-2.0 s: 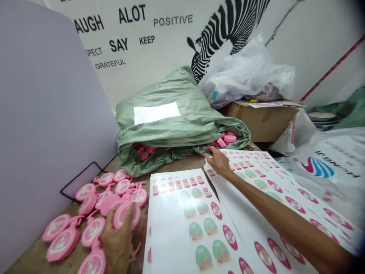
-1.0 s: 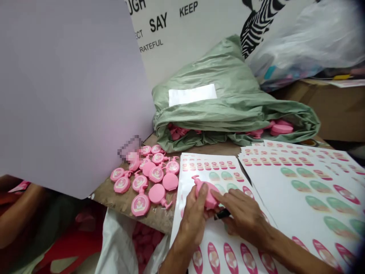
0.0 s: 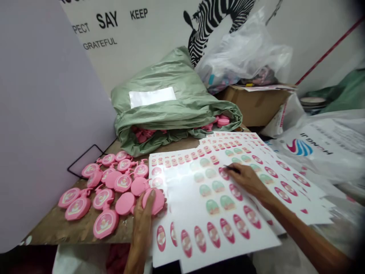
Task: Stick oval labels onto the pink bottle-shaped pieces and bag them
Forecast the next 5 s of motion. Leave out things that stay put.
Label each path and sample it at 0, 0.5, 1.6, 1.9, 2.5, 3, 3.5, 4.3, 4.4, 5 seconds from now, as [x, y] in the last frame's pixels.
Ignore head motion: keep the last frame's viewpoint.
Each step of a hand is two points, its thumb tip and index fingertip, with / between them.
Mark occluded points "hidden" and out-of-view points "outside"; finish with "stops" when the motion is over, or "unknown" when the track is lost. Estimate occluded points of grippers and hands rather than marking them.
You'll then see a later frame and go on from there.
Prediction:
pink bottle-shaped piece: [154, 201] [157, 198] [162, 175] [163, 175] [164, 175] [162, 175] [162, 176] [160, 176] [160, 176] [126, 178]
black tweezers: [233, 169] [270, 154] [179, 165] [179, 164] [177, 162] [181, 166] [178, 169] [176, 168] [177, 168] [162, 144]
partly used sticker sheet: [214, 205] [259, 183] [235, 175] stops
left hand: [157, 190]/[156, 188] [159, 186]/[157, 185] [163, 166]/[165, 167] [163, 166]/[165, 166] [163, 167]/[165, 167] [148, 166]/[163, 166] [145, 167]/[163, 165] [145, 165]/[162, 165] [148, 166]/[162, 165] [129, 169]/[129, 171]
right hand: [227, 168]/[228, 172] [256, 154]/[262, 155] [177, 164]/[178, 167] [178, 163]/[180, 166] [171, 162]/[177, 163] [170, 166]/[169, 166] [167, 171]/[166, 171] [166, 170]/[166, 168] [166, 170]/[167, 167] [157, 146]/[159, 146]

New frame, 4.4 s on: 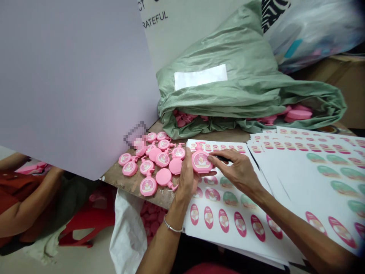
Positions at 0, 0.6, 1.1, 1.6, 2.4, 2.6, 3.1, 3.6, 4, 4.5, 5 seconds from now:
pink bottle-shaped piece: [201, 161] [167, 155] hidden hidden hidden hidden hidden hidden hidden hidden hidden
pink bottle-shaped piece: hidden hidden hidden [203, 165] [190, 164] [191, 165] [192, 166] [195, 165] stops
black tweezers: [222, 158] [204, 131] [192, 123] [216, 143] [207, 154] [206, 153] [210, 153] [217, 153] [219, 158] stops
left hand: [191, 149]/[204, 152] [170, 148]/[169, 150] [164, 144]/[162, 140] [207, 158]/[208, 157] [191, 156]/[191, 158] [192, 156]/[193, 157] [192, 157]/[189, 155] [183, 151]/[194, 153] [181, 151]/[199, 152] stops
right hand: [210, 157]/[210, 155] [198, 131]/[199, 132] [188, 122]/[190, 121] [210, 146]/[217, 153] [205, 153]/[205, 154] [202, 152]/[205, 153] [196, 144]/[204, 148] [204, 154]/[200, 153] [204, 159]/[201, 158] stops

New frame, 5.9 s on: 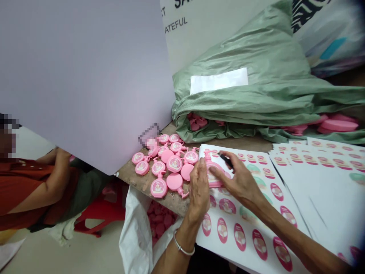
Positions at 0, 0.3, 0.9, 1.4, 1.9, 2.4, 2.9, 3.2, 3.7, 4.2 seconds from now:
pink bottle-shaped piece: [175, 164] [175, 164] [175, 164] [152, 205] hidden hidden hidden hidden hidden hidden
pink bottle-shaped piece: [213, 174] [144, 173] [139, 167] hidden hidden hidden hidden hidden hidden hidden
black tweezers: [226, 161] [231, 176] [247, 167] stops
bunch of labelled pink pieces: [162, 174] [162, 174] [161, 176] [145, 203] hidden hidden hidden hidden hidden hidden
bunch of labelled pink pieces: [168, 146] [168, 146] [168, 146] [168, 146] [168, 146] [164, 147] [163, 159] [151, 193] [143, 217] hidden
white collecting sack: [148, 230] [148, 230] [148, 230] [148, 230] [147, 236] [143, 204] [143, 204] [143, 204] [150, 248] [142, 237]
left hand: [205, 164]/[204, 161] [147, 166]/[148, 167] [138, 157]/[140, 154] [124, 180]/[137, 178] [120, 191]/[129, 193] [153, 133]/[157, 135] [150, 138]/[158, 141] [127, 165]/[141, 166] [116, 204]/[130, 202] [110, 198]/[123, 196]
right hand: [216, 164]/[224, 152] [224, 175]/[226, 175] [184, 187]/[183, 153] [150, 221]/[143, 192] unknown

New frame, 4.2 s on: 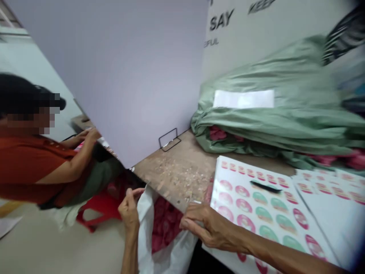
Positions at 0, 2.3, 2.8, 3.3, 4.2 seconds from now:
blank white backing paper: [244, 99] [258, 113] [259, 216] outside [228, 245]
white collecting sack: [165, 232] hidden [192, 228] stops
left hand: [133, 189]/[143, 189] [283, 126]/[272, 125] [268, 240]/[253, 220] [232, 234]/[225, 217] [215, 218]/[208, 204]
right hand: [185, 219]/[188, 234] outside/[348, 154] outside/[328, 242] outside outside

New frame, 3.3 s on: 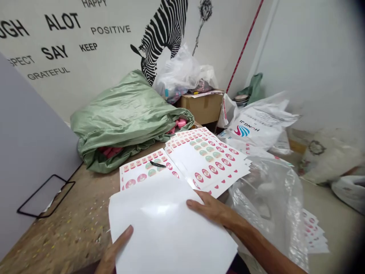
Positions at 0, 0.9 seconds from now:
blank white backing paper: [168, 228] [143, 237]
left hand: [126, 232]/[129, 220] [110, 235]/[113, 226]
right hand: [188, 205]/[183, 199] [191, 180]/[189, 178]

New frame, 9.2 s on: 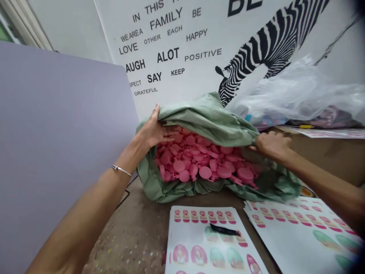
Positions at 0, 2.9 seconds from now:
heap of unlabelled pink pieces: [202, 161] [203, 185]
left hand: [156, 102]/[173, 115] [167, 159]/[170, 161]

